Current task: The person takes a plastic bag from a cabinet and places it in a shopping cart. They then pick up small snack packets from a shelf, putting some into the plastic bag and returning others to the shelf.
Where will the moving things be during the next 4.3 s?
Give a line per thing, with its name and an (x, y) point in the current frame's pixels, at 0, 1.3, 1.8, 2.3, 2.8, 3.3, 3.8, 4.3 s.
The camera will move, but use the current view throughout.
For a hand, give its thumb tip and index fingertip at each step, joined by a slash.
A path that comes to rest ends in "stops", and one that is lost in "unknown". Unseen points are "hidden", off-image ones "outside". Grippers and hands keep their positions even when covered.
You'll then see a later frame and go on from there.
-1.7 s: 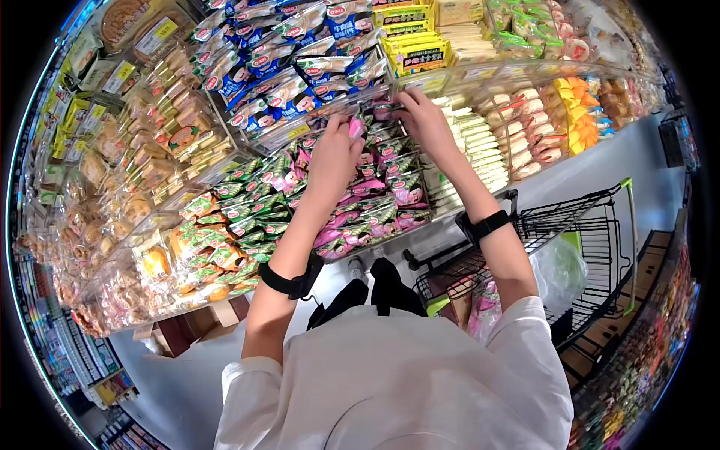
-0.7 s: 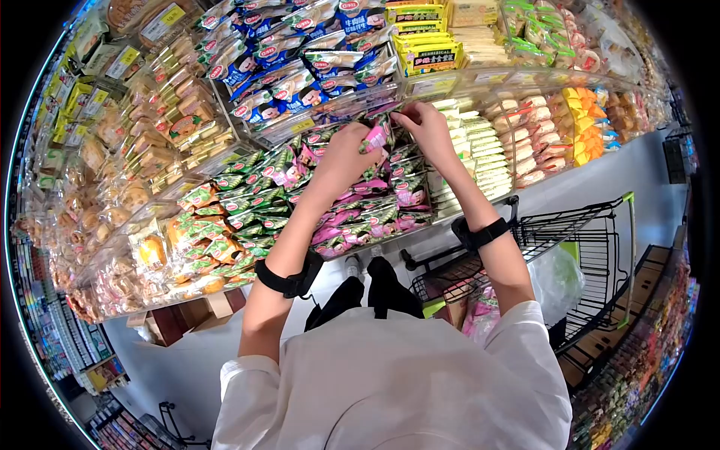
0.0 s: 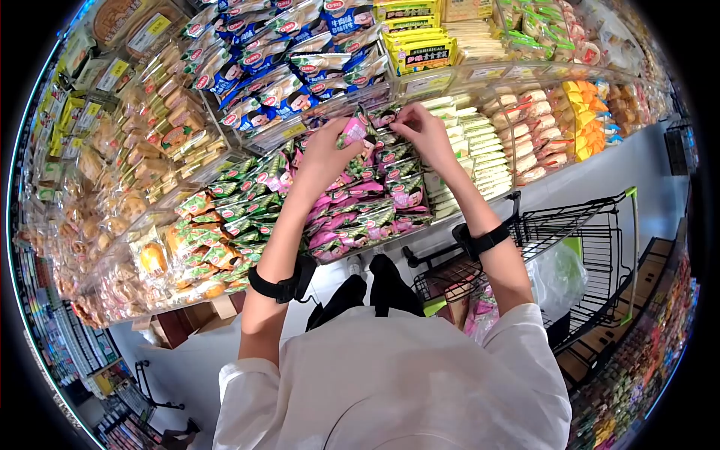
pink and green snack packet: (357, 135) (327, 154) (346, 144) (415, 103) (379, 116) stops
pink and green snack packet: (384, 118) (377, 121) (374, 123) (371, 126) hidden hidden hidden hidden
left hand: (362, 145)/(353, 123) (333, 163)/(324, 140) (348, 158)/(343, 141) (361, 158)/(360, 142) (350, 143)/(346, 130) (361, 138)/(359, 124) (372, 161)/(373, 146) (482, 299)/(487, 293)
right hand: (391, 123)/(398, 121) (394, 120)/(399, 114) (379, 129)/(377, 130) (420, 112)/(423, 103) (390, 115)/(399, 105) (394, 116)/(400, 112) (416, 126)/(422, 121) (495, 297)/(496, 291)

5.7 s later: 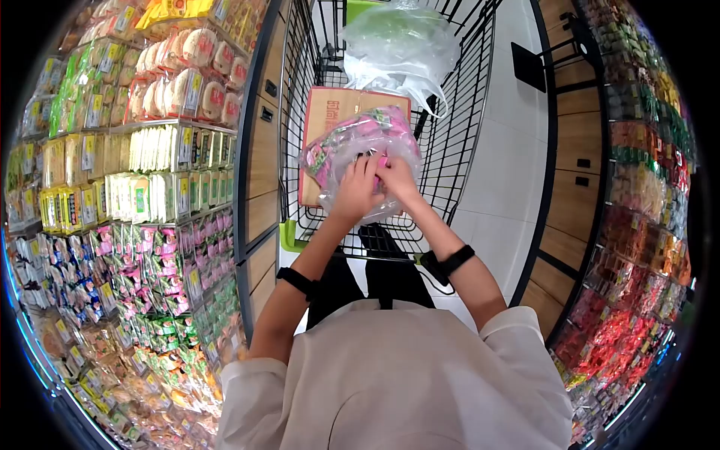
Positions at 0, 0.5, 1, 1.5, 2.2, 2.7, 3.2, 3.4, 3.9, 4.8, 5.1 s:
pink and green snack packet: hidden hidden (375, 179) (311, 240) (198, 307) (157, 303) (96, 286) (106, 288) (108, 280) (108, 296) (108, 296)
pink and green snack packet: hidden (350, 178) (322, 195) (270, 245) (174, 326) (155, 335) (126, 325) (121, 308) (121, 305) (125, 326) (99, 299)
left hand: (378, 185)/(377, 156) (347, 184)/(343, 167) (333, 195)/(325, 177) (284, 248)/(288, 231) (180, 320)/(179, 310) (159, 329)/(154, 316) (124, 320)/(121, 314) (122, 306)/(116, 300) (124, 304)/(116, 299) (115, 323)/(116, 322) (120, 313)/(119, 313)
right hand: (373, 166)/(375, 172) (355, 159)/(359, 159) (371, 191)/(371, 185) (308, 256)/(311, 248) (188, 316)/(190, 309) (155, 313)/(153, 308) (95, 291)/(90, 284) (102, 291)/(96, 287) (102, 281)/(99, 277) (123, 319)/(122, 312) (94, 290)/(95, 287)

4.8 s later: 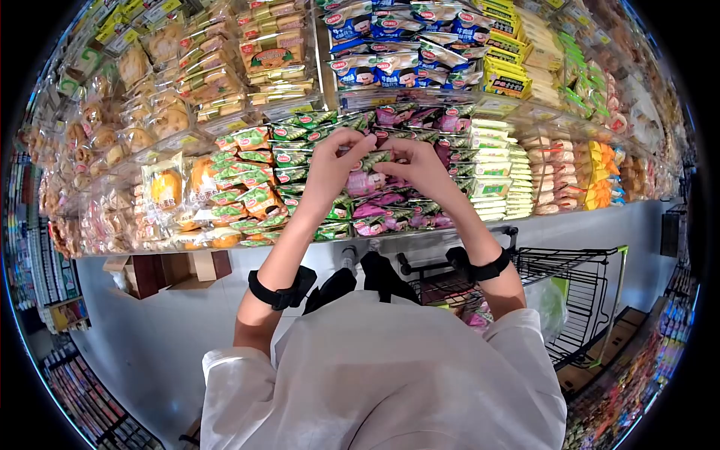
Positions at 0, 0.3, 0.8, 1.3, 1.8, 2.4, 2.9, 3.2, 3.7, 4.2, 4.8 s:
pink and green snack packet: (368, 171) (411, 119) (370, 104) (353, 114) (352, 115) (355, 115) (354, 116) (356, 114) (354, 114) hidden hidden
left hand: (370, 145)/(370, 146) (354, 129)/(347, 121) (371, 150)/(364, 136) (367, 145)/(360, 125) (356, 148)/(352, 131) (352, 139)/(346, 120) (375, 142)/(370, 134) (371, 142)/(366, 135) (376, 138)/(375, 126) (386, 132)/(392, 110) (482, 270)/(488, 265)
right hand: (378, 165)/(380, 156) (433, 116)/(433, 117) (397, 101)/(399, 96) (369, 109)/(370, 104) (374, 109)/(378, 105) (373, 153)/(377, 137) (401, 127)/(404, 109) (397, 112)/(410, 105) (403, 116)/(411, 105) (402, 130)/(402, 115) (493, 275)/(497, 263)

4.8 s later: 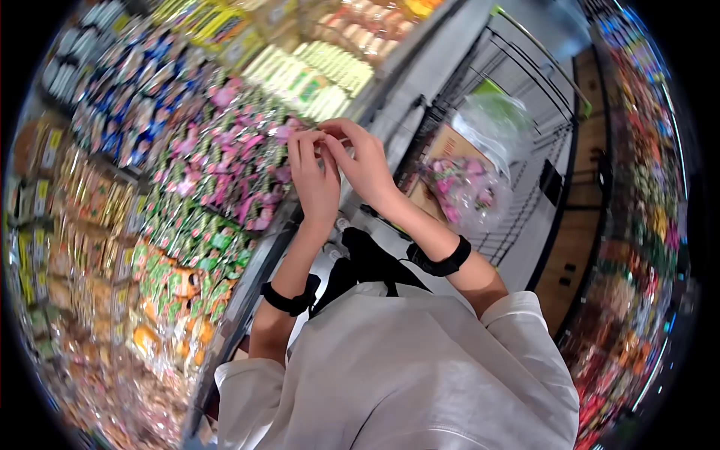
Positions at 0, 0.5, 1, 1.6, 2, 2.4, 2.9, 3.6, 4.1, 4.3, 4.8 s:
pink and green snack packet: hidden hidden hidden hidden (480, 191) (472, 195) (486, 196) (463, 214) (411, 227) (385, 224) (320, 236)
pink and green snack packet: hidden hidden hidden hidden hidden hidden (489, 205) (482, 205) (415, 208) (396, 204) (332, 227)
left hand: (327, 147)/(324, 138) (483, 211)/(490, 208) (474, 191)/(473, 190) (484, 204)/(492, 194) (478, 190)/(474, 179) (471, 185)/(469, 179) (490, 202)/(491, 198) (471, 204)/(467, 211) (419, 225)/(414, 205) (392, 224)/(390, 216) (331, 246)/(328, 227)
right hand: (330, 139)/(325, 128) (491, 218)/(491, 209) (477, 207)/(475, 200) (489, 207)/(490, 201) (462, 197)/(461, 196) (454, 199)/(455, 199) (489, 212)/(490, 211) (482, 229)/(486, 223) (423, 203)/(425, 207) (409, 191)/(409, 197) (330, 229)/(325, 215)

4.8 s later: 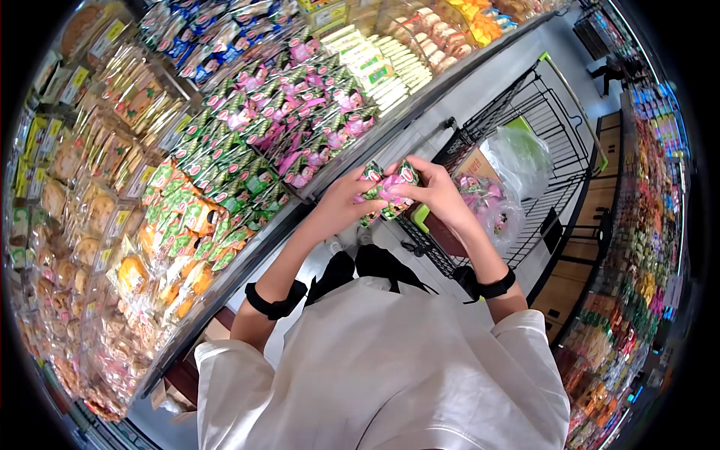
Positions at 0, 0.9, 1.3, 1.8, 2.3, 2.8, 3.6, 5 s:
pink and green snack packet: (374, 197) (279, 129) (295, 100) (294, 82) (294, 84) (291, 75) (281, 65) (281, 56)
pink and green snack packet: (397, 186) (302, 109) (317, 85) (274, 32) (266, 45) (268, 54) (276, 37) (276, 37)
left hand: (384, 208)/(382, 191) (293, 126)/(290, 126) (305, 101)/(302, 100) (302, 71)/(275, 64) (301, 73)/(281, 68) (298, 68)/(278, 62) (275, 66)/(268, 67) (270, 62)/(261, 59)
right hand: (393, 188)/(389, 176) (306, 125)/(304, 117) (324, 95)/(317, 87) (284, 28)/(276, 21) (278, 39)/(270, 33) (278, 48)/(273, 42) (284, 74)/(287, 72) (294, 52)/(300, 53)

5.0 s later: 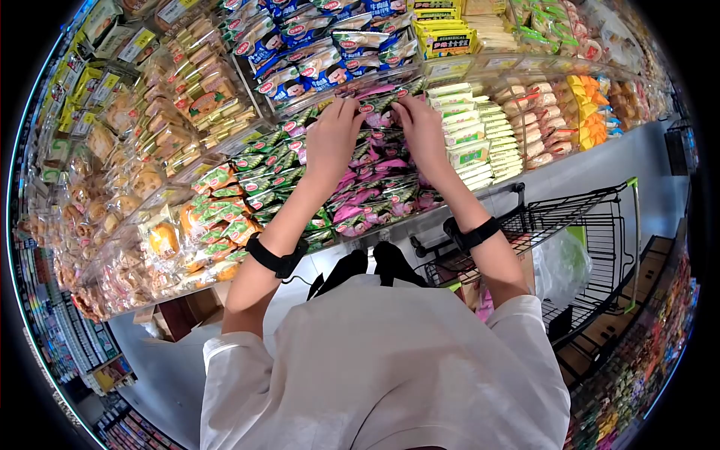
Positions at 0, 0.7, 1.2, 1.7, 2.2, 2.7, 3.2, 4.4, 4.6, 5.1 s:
pink and green snack packet: hidden hidden hidden hidden hidden hidden (520, 336) (514, 335) (516, 352) (513, 340)
clear plastic bag of pink snack packets: (485, 304) (485, 304) (485, 304) (485, 304) (485, 304) (524, 322) (536, 332) (505, 303) stops
left hand: (363, 115)/(355, 108) (381, 119)/(387, 104) (405, 139)/(406, 123) (479, 262)/(482, 253) (505, 342)/(508, 339) (493, 341)/(495, 340) (515, 333)/(506, 331) (525, 342)/(520, 339) (517, 336)/(515, 329) (507, 343)/(509, 335)
right hand: (395, 107)/(401, 110) (408, 103)/(400, 83) (427, 114)/(431, 95) (481, 269)/(483, 263) (508, 343)/(511, 338) (487, 314)/(490, 317) (507, 346)/(508, 346) (513, 338)/(516, 338) (516, 355)/(518, 352) (505, 350)/(519, 344)

